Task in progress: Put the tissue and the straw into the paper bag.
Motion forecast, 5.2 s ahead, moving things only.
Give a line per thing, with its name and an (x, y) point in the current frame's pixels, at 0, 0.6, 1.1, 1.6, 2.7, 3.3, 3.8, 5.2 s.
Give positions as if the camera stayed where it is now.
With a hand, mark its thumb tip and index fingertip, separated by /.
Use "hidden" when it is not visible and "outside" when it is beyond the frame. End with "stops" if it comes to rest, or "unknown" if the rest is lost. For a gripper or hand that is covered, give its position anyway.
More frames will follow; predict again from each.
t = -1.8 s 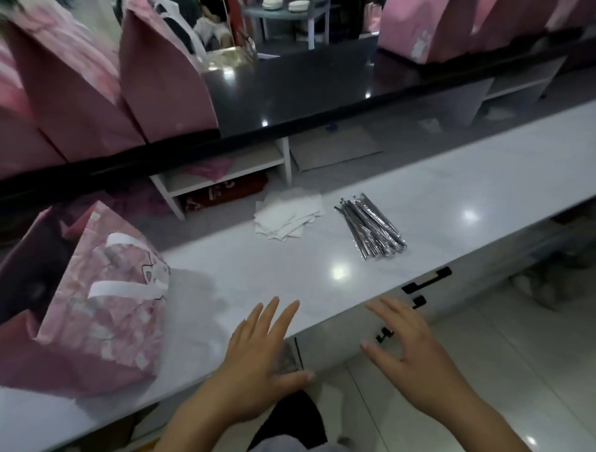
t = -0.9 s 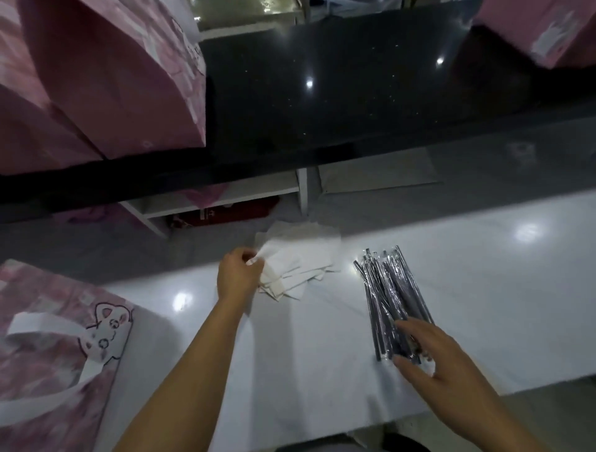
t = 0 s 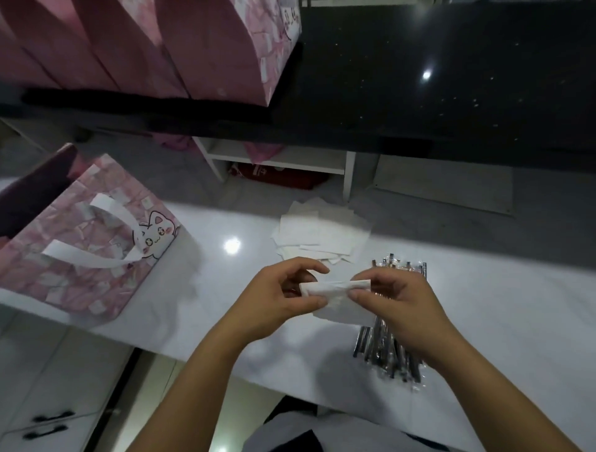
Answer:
white tissue: (337, 297) (393, 318) (379, 311) (362, 315) (302, 323) (313, 325) (328, 321) (372, 329)
white tissue: (314, 229) (304, 230) (298, 227) (344, 281) (301, 317) (313, 318) (328, 315) (372, 331)
pair of wrapped black straws: hidden hidden hidden hidden (419, 318) (418, 318) (417, 312) (383, 320)
left hand: (323, 300)/(327, 274) (288, 222)/(287, 212) (285, 226)/(286, 218) (341, 273)/(338, 267) (288, 314)/(297, 311) (297, 314)/(304, 310) (313, 310)/(319, 303) (371, 332)/(385, 321)
right hand: (352, 291)/(347, 290) (406, 321)/(403, 319) (400, 312)/(392, 307) (381, 290)/(377, 275) (405, 315)/(409, 305) (413, 329)/(414, 329) (410, 319)/(414, 319) (381, 327)/(381, 311)

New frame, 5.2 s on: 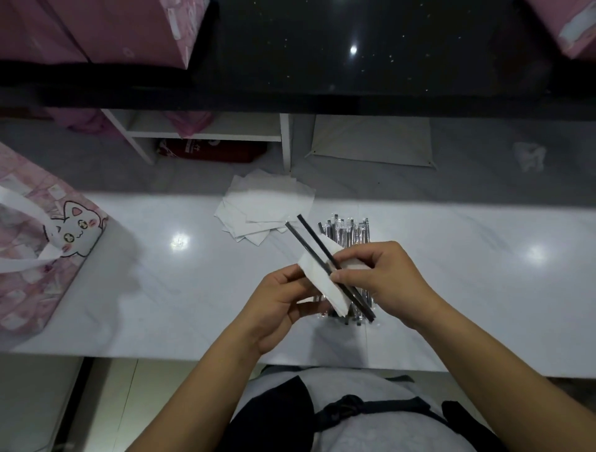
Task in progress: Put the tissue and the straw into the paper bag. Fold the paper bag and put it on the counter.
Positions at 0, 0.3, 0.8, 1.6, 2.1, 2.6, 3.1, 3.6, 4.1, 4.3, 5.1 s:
pink patterned bag with white handles: (39, 238) (39, 238) (39, 238) (39, 238) (39, 238) outside outside outside outside outside outside
white tissue: (324, 280) (346, 278) (343, 284) (164, 335) outside outside outside hidden hidden hidden hidden
white tissue: (322, 278) (343, 277) (341, 282) (161, 334) outside outside outside hidden hidden hidden hidden
pair of wrapped black straws: (332, 268) (340, 279) (335, 281) (155, 340) outside outside outside outside hidden hidden hidden
left hand: (322, 280)/(334, 268) (340, 281)/(346, 279) (340, 272)/(341, 269) (96, 408)/(41, 364) outside outside outside outside outside outside outside
right hand: (331, 275)/(329, 260) (342, 287)/(345, 230) (371, 274)/(360, 254) (161, 336)/(158, 342) outside outside outside outside outside outside outside

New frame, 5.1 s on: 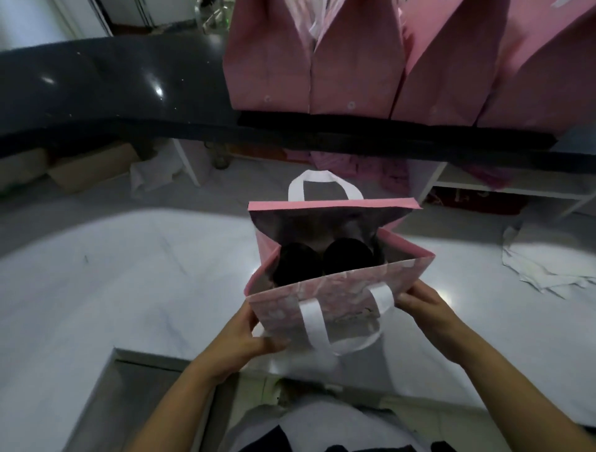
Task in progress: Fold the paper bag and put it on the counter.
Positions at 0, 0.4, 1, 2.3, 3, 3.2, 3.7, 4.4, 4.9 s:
pink patterned bag with white handles: (335, 280) (363, 303) (394, 282) (430, 243) (428, 255) (428, 259) (445, 271) (442, 292) (437, 290)
left hand: (292, 339)/(282, 295) (295, 339)/(285, 275) (321, 284)/(325, 235) (361, 206)/(363, 198) (348, 213)/(360, 208) (347, 220)/(362, 218) (362, 235)/(368, 209) (417, 263)/(411, 257) (355, 245)/(353, 235)
right hand: (390, 293)/(375, 274) (444, 316)/(421, 271) (444, 252)/(427, 251) (474, 212)/(468, 214) (476, 214)/(473, 200) (480, 222)/(472, 224) (496, 248)/(491, 217) (446, 267)/(451, 264) (507, 261)/(476, 260)

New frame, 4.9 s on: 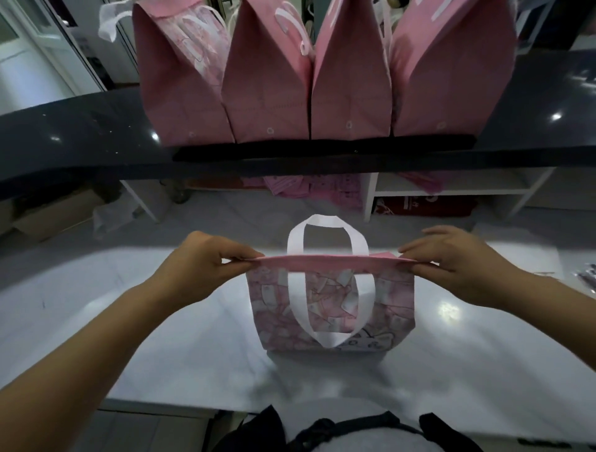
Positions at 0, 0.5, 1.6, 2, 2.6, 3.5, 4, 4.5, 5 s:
pink patterned bag with white handles: (332, 301) (318, 299) (302, 297) (295, 297) (305, 293) (309, 305) (333, 341) outside outside
left hand: (256, 263)/(262, 254) (387, 279)/(398, 250) (333, 233)/(343, 224) (320, 239)/(327, 231) (365, 243)/(369, 234) (252, 329)/(253, 294) (253, 307)/(279, 302) (565, 349)/(593, 349) outside
right hand: (404, 264)/(392, 266) (412, 284)/(401, 269) (378, 297)/(373, 296) (371, 286)/(367, 290) (382, 301)/(389, 261) (344, 331)/(359, 316) (384, 388)/(389, 365) outside outside

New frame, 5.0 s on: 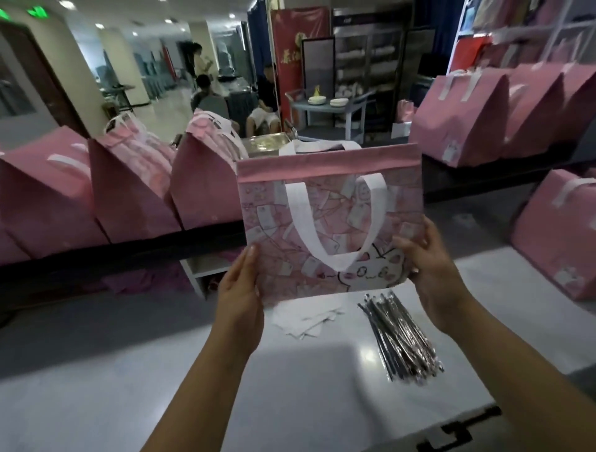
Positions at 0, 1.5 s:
pink patterned bag with white handles: (332, 224) (272, 159)
left hand: (258, 250)/(271, 240) (283, 211)/(252, 193)
right hand: (394, 240)/(398, 214) (294, 180)/(297, 157)

